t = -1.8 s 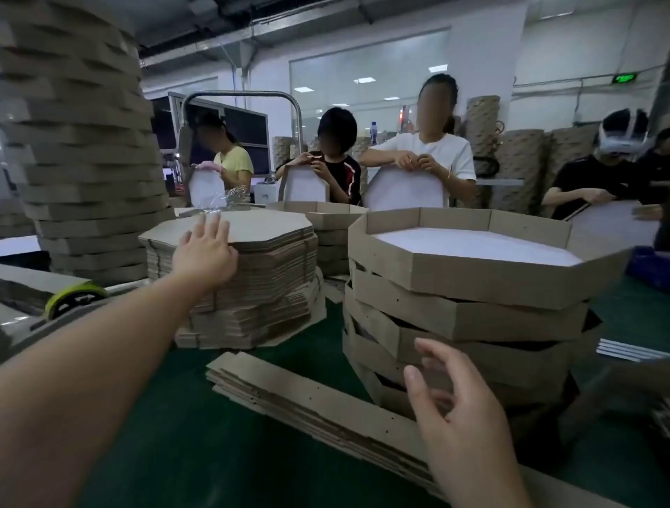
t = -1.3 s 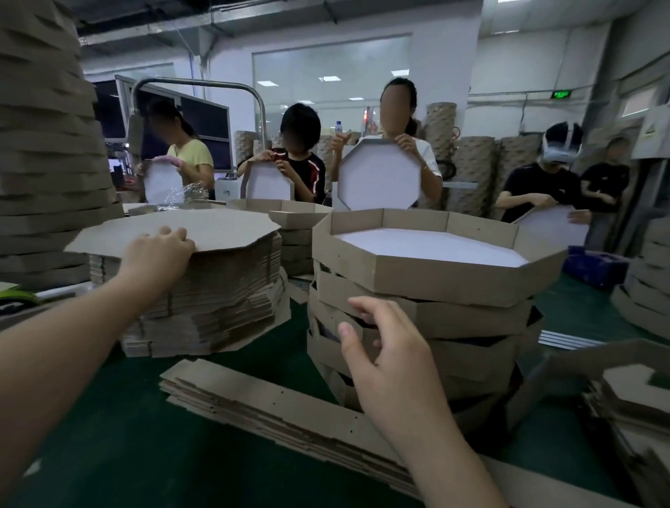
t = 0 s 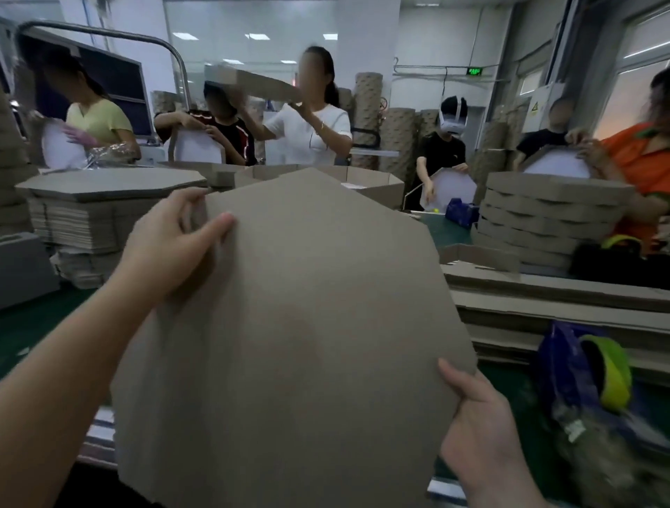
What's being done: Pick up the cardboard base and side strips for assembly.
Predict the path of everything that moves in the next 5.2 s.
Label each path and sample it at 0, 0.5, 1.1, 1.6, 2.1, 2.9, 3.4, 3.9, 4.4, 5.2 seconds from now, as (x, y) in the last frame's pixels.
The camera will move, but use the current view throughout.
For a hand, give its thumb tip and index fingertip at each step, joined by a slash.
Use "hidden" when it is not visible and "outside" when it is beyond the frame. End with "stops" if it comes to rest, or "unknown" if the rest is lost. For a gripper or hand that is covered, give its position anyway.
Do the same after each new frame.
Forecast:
octagonal cardboard base: (293, 351) (340, 447) outside (384, 430) stops
cardboard side strip: (238, 239) (238, 239) (378, 322) (386, 315) (383, 279) (377, 251) (387, 247) (383, 262) (366, 243) (480, 194)
left hand: (227, 211)/(214, 194) (275, 325)/(275, 318) (344, 371)/(343, 362) (320, 316)/(334, 325) (317, 279)/(328, 291) (311, 245)/(310, 245) (277, 232)/(279, 231) (280, 225)/(282, 216) (257, 193)/(260, 183) (316, 143)/(312, 132)
right hand: (433, 367)/(426, 338) (442, 337)/(428, 337) (375, 328)/(380, 313) (387, 324)/(395, 306) (390, 295)/(403, 273) (489, 304)/(475, 311) (475, 296)/(470, 299) (487, 278)/(479, 281) (485, 243)/(468, 246) (610, 39)/(582, 70)

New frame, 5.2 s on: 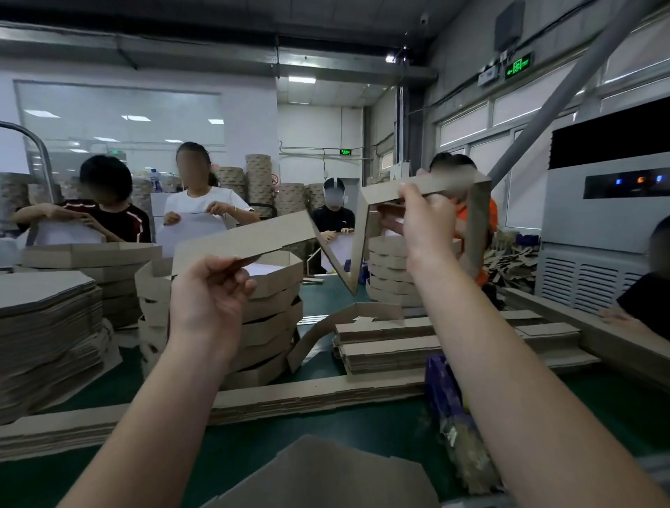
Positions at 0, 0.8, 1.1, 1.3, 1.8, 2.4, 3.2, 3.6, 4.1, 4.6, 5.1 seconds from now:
octagonal cardboard base: (325, 480) (325, 480) (325, 480) (325, 480) (325, 480) (325, 480) (325, 480) (325, 480) outside outside outside
cardboard side strip: (351, 283) (537, 483) (509, 492) (509, 498) (530, 482) (433, 403) (493, 404) (364, 379) (363, 389) (320, 446) (321, 456)
left hand: (229, 263)/(227, 259) (412, 372)/(410, 363) (442, 402)/(441, 389) (452, 402)/(450, 387) (447, 412)/(455, 392) (418, 431)/(411, 405) (312, 381)/(331, 351) (317, 382)/(335, 361) (331, 464)/(324, 444) (287, 502)/(224, 465) outside/(225, 473)
right hand: (398, 191)/(391, 204) outside/(664, 414) (621, 473)/(600, 479) (614, 498)/outside (624, 491)/(620, 481) (364, 375)/(357, 358) (437, 390)/(426, 387) (364, 387)/(358, 368) (393, 399)/(380, 370) (375, 455)/(354, 424) (378, 465)/(356, 431)

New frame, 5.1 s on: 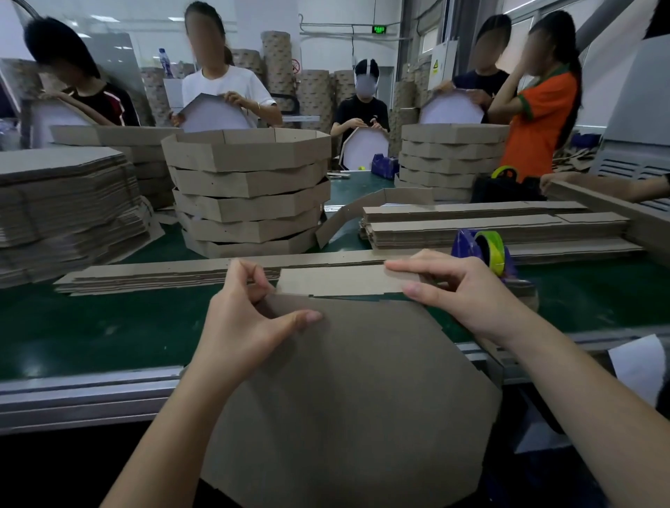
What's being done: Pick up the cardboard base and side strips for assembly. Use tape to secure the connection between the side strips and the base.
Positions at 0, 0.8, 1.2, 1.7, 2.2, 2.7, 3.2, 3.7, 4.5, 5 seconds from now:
octagonal cardboard base: (345, 408) (343, 405) (347, 403) (360, 411) (360, 414) (357, 415) (341, 419) (339, 425) (350, 439) (353, 436)
cardboard side strip: (351, 281) (352, 286) (383, 293) (402, 298) (404, 298) (400, 297) (397, 297) (392, 299) stops
piece of clear tape: hidden hidden hidden hidden hidden (528, 309) (370, 311) (362, 319) (368, 317) (369, 317)
left hand: (318, 319)/(265, 288) (311, 302)/(323, 275) (357, 309)/(382, 285) (370, 314)/(400, 291) (368, 310)/(399, 293) (370, 305)/(392, 286) (361, 306)/(387, 287) (355, 312)/(366, 290) (384, 302)/(367, 310) (374, 323)/(371, 303)
right hand: (405, 287)/(384, 265) (398, 311)/(374, 275) (393, 312)/(371, 277) (529, 255)/(531, 279) (504, 266)/(515, 273) (536, 313)/(554, 334) (366, 311)/(362, 325) (366, 306)/(356, 330) (363, 321)/(356, 340) (422, 306)/(404, 346)

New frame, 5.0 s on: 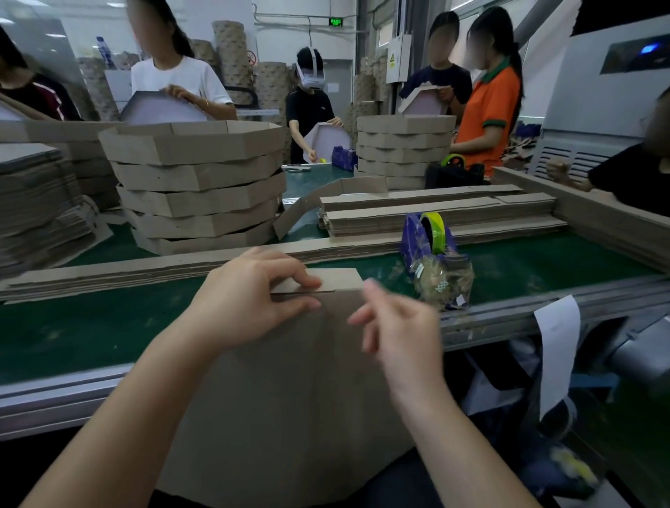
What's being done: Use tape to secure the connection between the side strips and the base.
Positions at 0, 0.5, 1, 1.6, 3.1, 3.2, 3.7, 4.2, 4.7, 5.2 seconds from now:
octagonal cardboard base: (293, 398) (304, 405) (317, 377) (320, 391) (314, 381) (312, 382) (317, 387) (312, 387) (306, 384) (305, 380)
cardboard side strip: (337, 280) (326, 290) (358, 280) (346, 293) (344, 284) (345, 285) (339, 284) (329, 280) (317, 270) (311, 271)
left hand: (318, 299)/(316, 281) (352, 313)/(336, 272) (336, 307)/(336, 258) (287, 336)/(292, 285) (299, 315)/(311, 280) (308, 312)/(316, 280) (299, 316)/(313, 280) (295, 322)/(301, 274) (287, 324)/(293, 264) (279, 329)/(278, 263)
right hand: (361, 280)/(346, 317) (331, 261)/(323, 274) (378, 283)/(378, 301) (380, 286)/(371, 276) (382, 278)/(369, 274) (381, 279)/(367, 273) (360, 278)/(345, 271) (353, 270)/(342, 260) (339, 257)/(330, 246) (344, 260)/(334, 247)

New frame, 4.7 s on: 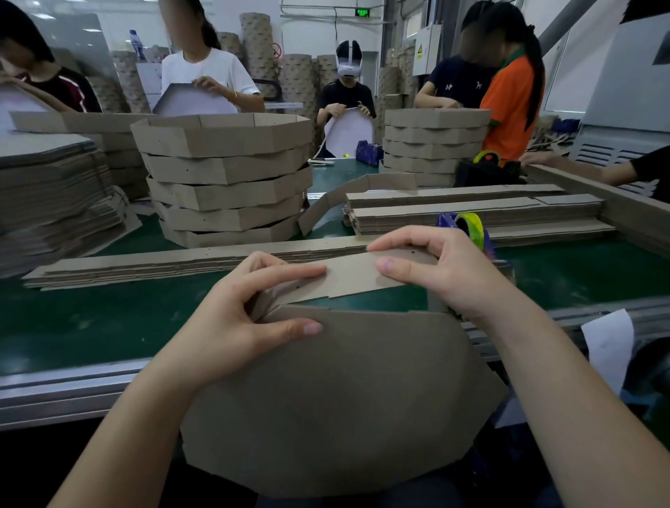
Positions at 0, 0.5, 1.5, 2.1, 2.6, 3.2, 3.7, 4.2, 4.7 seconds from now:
octagonal cardboard base: (340, 398) (339, 393) (363, 373) (355, 391) (345, 390) (338, 388) (344, 382) (351, 345) (342, 315)
cardboard side strip: (354, 274) (347, 275) (347, 278) (367, 263) (362, 262) (356, 256) (399, 167) (449, 162) (553, 275)
left hand: (321, 332)/(328, 267) (312, 337)/(312, 265) (322, 329)/(315, 249) (337, 297)/(330, 228) (341, 293)/(320, 234) (325, 288)/(309, 240) (303, 292)/(287, 257) (311, 286)/(301, 253) (301, 284)/(292, 246)
right hand: (379, 262)/(367, 249) (383, 265)/(371, 250) (371, 268)/(389, 271) (380, 300)/(376, 283) (369, 295)/(372, 275) (360, 288)/(368, 271) (390, 199)/(409, 193) (453, 166)/(454, 153) (565, 265)/(582, 268)

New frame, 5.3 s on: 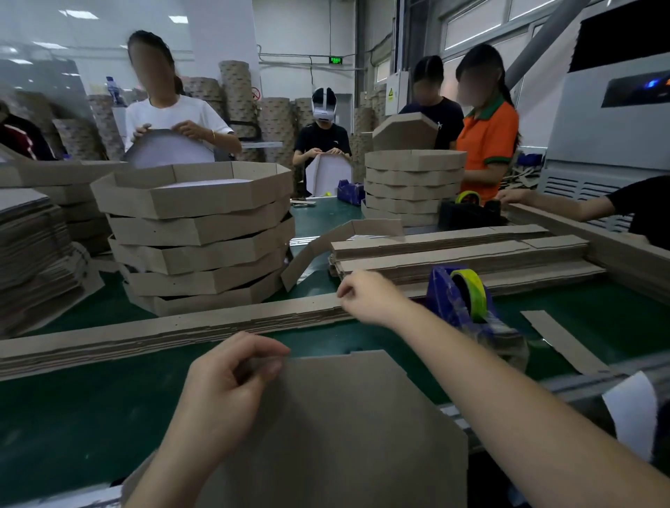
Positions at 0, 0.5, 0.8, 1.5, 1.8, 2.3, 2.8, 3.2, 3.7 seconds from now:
octagonal cardboard base: (330, 440) (320, 440) (325, 412) stops
cardboard side strip: (319, 304) (301, 307) (297, 275) (300, 217) (296, 228) (287, 203) (305, 129) (453, 36) outside
left hand: (272, 368)/(290, 360) (284, 375)/(291, 367) (266, 314)/(277, 316) (200, 206)/(208, 199) (161, 198)/(167, 187) (148, 155)/(146, 147) (116, 76)/(114, 55) outside (433, 20)/outside
right hand: (342, 297)/(334, 295) (308, 308)/(308, 297) (309, 280)/(308, 269) (358, 248)/(347, 278) (398, 270)/(398, 275) (396, 212)/(392, 215) (436, 81)/(428, 82) outside outside

